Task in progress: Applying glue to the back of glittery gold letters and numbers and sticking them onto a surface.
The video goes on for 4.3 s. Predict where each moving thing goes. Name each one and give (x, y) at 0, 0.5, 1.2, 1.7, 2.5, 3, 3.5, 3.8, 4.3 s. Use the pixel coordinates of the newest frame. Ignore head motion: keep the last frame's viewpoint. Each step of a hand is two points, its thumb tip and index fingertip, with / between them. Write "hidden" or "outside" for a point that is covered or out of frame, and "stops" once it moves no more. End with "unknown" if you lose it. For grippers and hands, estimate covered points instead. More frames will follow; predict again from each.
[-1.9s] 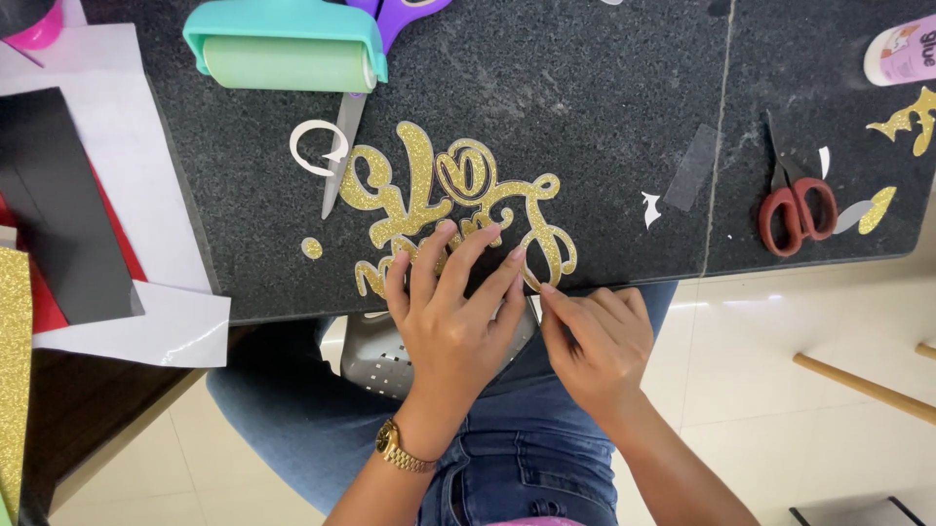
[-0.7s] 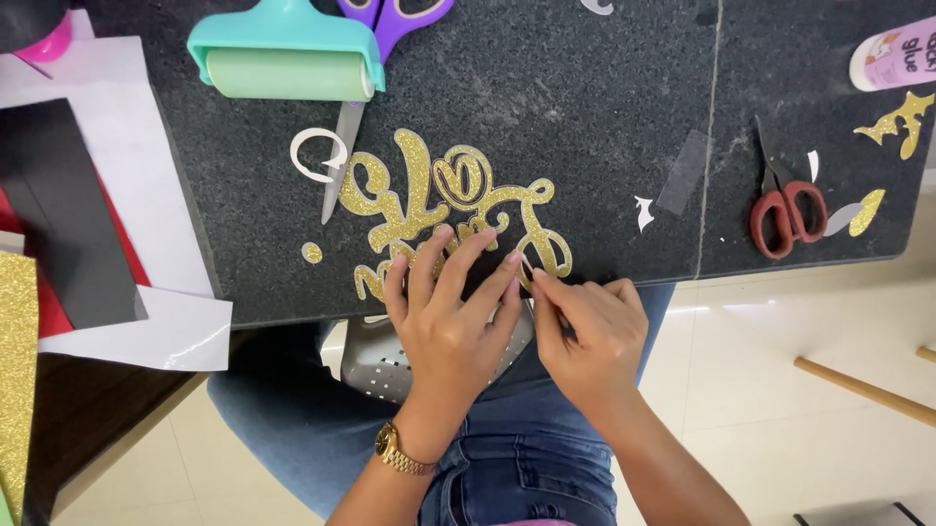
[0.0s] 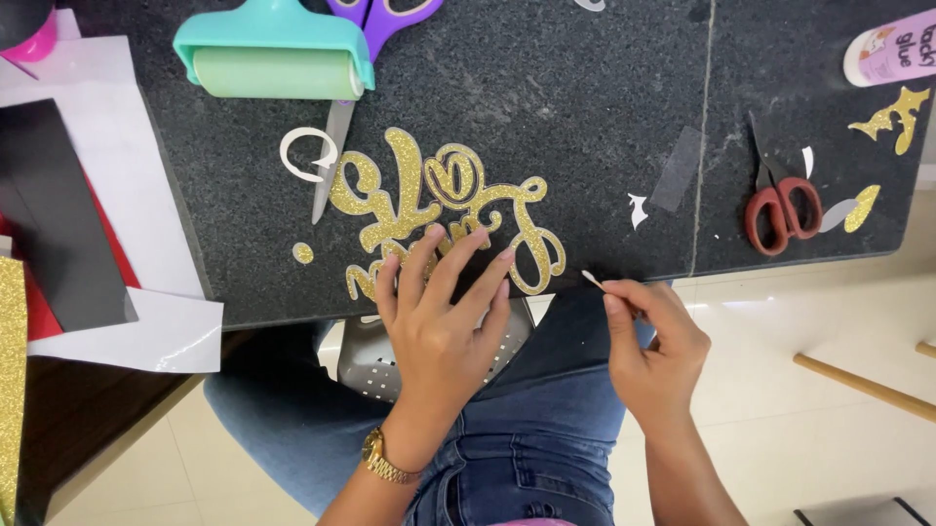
wooden cotton swab: (598, 285) (587, 262) (568, 256) (584, 251) (579, 267) (579, 257) (576, 271) (579, 263) (613, 288)
left hand: (498, 274)/(512, 258) (553, 276)/(543, 237) (550, 267)/(541, 235) (549, 268)/(539, 236) (551, 267)/(555, 230) (549, 268)/(553, 231) (551, 269)/(552, 230) (548, 269)/(551, 230) (545, 276)/(549, 229)
right hand: (613, 296)/(604, 288) (605, 261)/(591, 257) (587, 252)/(573, 256) (602, 248)/(591, 249) (599, 269)/(585, 266) (601, 261)/(585, 256) (594, 271)/(585, 269) (597, 264)/(587, 260) (619, 303)/(615, 294)

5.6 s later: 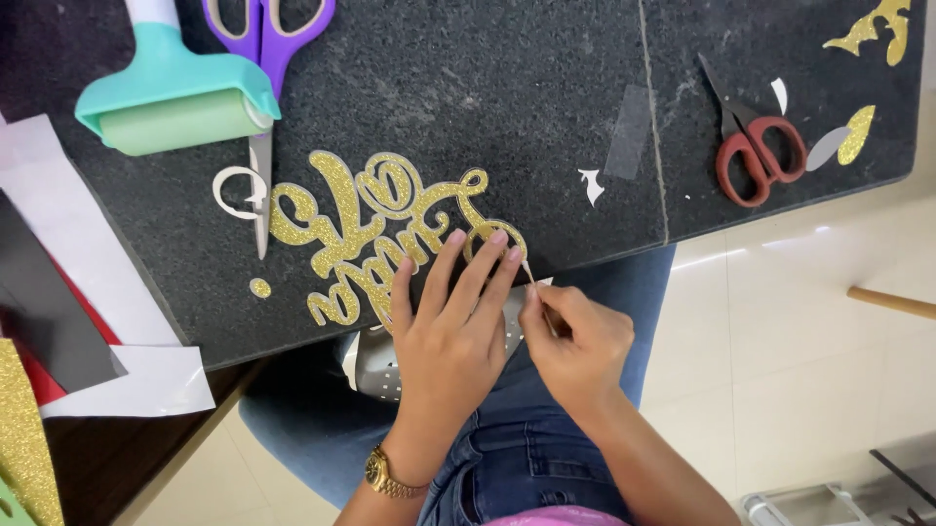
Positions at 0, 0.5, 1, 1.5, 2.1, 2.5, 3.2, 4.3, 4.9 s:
gold glitter "Linda @75" cutout: (395, 237) (395, 235) (398, 235) (398, 235) (398, 233) (397, 237) (393, 260) stops
wooden cotton swab: (532, 282) (538, 276) (533, 270) (536, 275) (528, 249) (522, 251) (546, 411) (482, 470) (540, 394)
left hand: (496, 291)/(517, 249) (494, 292)/(519, 249) (498, 292)/(520, 248) (499, 292)/(521, 247) (499, 290)/(521, 247) (495, 289)/(518, 249) (531, 421)/(539, 405) (455, 452)/(454, 457) (429, 421)/(429, 425)
right hand: (534, 289)/(534, 296) (540, 281)/(544, 282) (535, 283)/(539, 280) (542, 293)/(542, 294) (535, 269)/(537, 261) (542, 268)/(539, 253) (590, 392)/(578, 379) (523, 450)/(537, 450) (574, 381)/(579, 377)

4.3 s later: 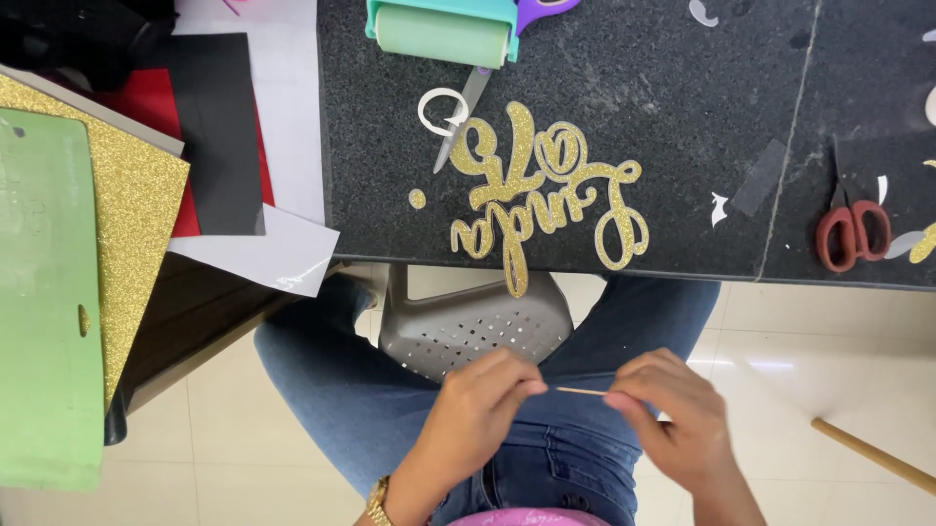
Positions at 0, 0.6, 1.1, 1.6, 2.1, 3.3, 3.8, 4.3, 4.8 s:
gold glitter "Linda @75" cutout: (541, 193) (541, 193) (541, 193) (541, 193) (541, 193) (541, 193) (526, 229) (575, 214) (587, 214)
wooden cotton swab: (582, 392) (639, 343) (720, 218) (721, 145) (713, 126) (688, 193) (741, 186) stops
tacky glue bottle with pink label: (932, 105) (932, 105) (932, 105) (932, 105) (932, 105) (932, 105) (932, 105) (932, 105) outside
left hand: (542, 381)/(536, 388) (483, 370)/(479, 376) (443, 311)/(442, 324) (440, 271)/(441, 279) (451, 269)/(453, 264) (462, 331)/(456, 335) (473, 290)/(469, 253) (561, 313)/(572, 287) (587, 301)/(586, 299)
right hand: (604, 396)/(612, 403) (659, 352)/(664, 351) (740, 226)/(736, 228) (722, 199)/(726, 210) (697, 181)/(699, 199) (688, 185)/(699, 176) (659, 298)/(674, 296) outside outside

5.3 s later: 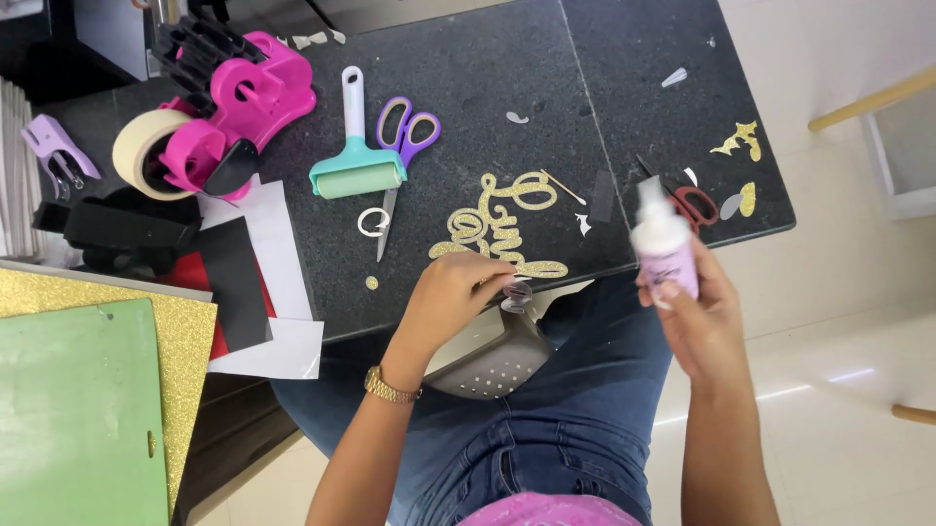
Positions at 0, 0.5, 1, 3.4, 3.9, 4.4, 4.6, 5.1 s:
gold glitter "Linda @75" cutout: (497, 240) (498, 234) (500, 231) (491, 239) (493, 238) (492, 239) (492, 241) (513, 264)
tacky glue bottle with pink label: (664, 251) (653, 267) (635, 281) hidden hidden hidden (621, 118) (621, 118)
left hand: (506, 278)/(517, 272) (498, 260)/(508, 252) (488, 255)/(495, 232) unknown
right hand: (663, 284)/(680, 232) (693, 272)/(649, 252) (625, 292)/(649, 264) (519, 299)/(519, 260) (517, 303)/(516, 275) (536, 304)/(516, 310) (508, 296)/(500, 306) (522, 335)/(531, 326)

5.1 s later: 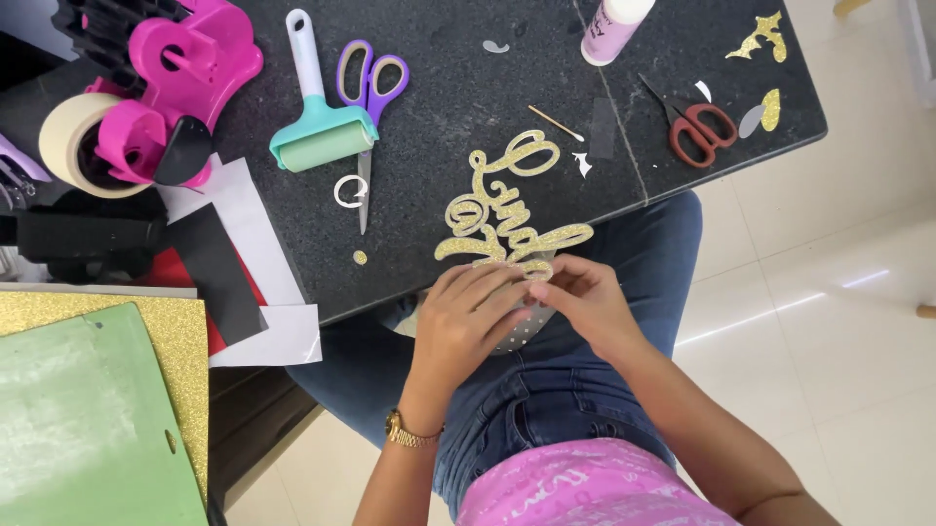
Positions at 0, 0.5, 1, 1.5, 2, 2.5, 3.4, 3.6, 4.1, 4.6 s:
left hand: (533, 307)/(533, 283) (542, 292)/(544, 271) (507, 278)/(482, 239) (513, 277)/(489, 247) (513, 275)/(493, 249) (514, 279)/(492, 250) (510, 275)/(494, 251) (510, 273)/(493, 251) (503, 269)/(493, 248) (498, 277)/(489, 241)
right hand: (523, 291)/(532, 280) (551, 271)/(546, 276) (548, 268)/(545, 265) (525, 282)/(516, 279) (516, 277)/(513, 271) (513, 275)/(516, 277) (512, 279)/(511, 275) (512, 278)/(511, 275) (513, 275)/(514, 271) (508, 271)/(534, 247)

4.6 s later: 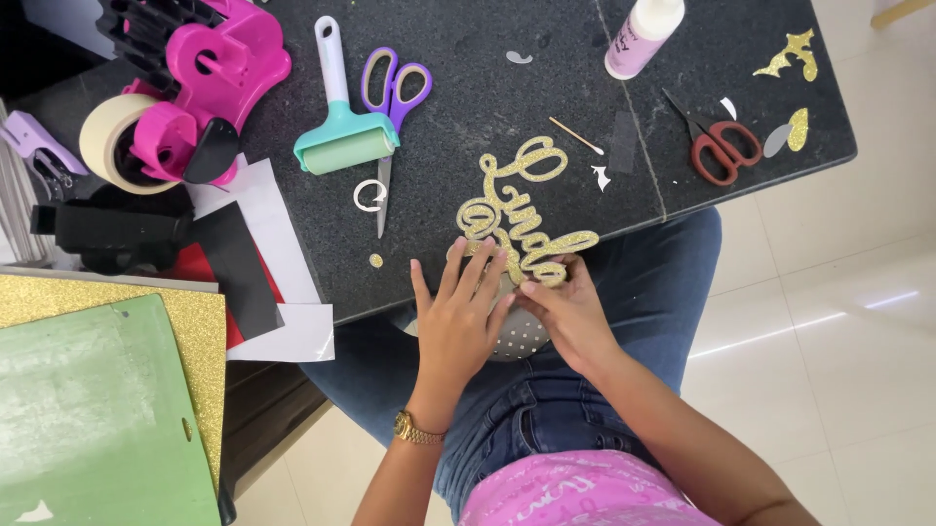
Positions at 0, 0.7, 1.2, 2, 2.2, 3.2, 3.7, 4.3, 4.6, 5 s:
gold glitter "Linda @75" cutout: (519, 219) (499, 216) (501, 214) (496, 204) stops
tacky glue bottle with pink label: (642, 37) (642, 23) (741, 177) (653, 256) (626, 272) (581, 286) (577, 286) (575, 284) (575, 289) (574, 293)
left hand: (512, 290)/(504, 254) (535, 284)/(525, 284) (538, 272)/(538, 269) (518, 254)/(521, 247) (512, 243)/(513, 234) stops
right hand: (522, 283)/(549, 260) (620, 48)/(650, 17) (708, 206)/(760, 147) (637, 278)/(686, 238) (601, 293)/(655, 258) (575, 292)/(620, 285) (573, 292)/(617, 289) (570, 292)/(611, 287) (569, 296)/(609, 292) (566, 300)/(603, 296)

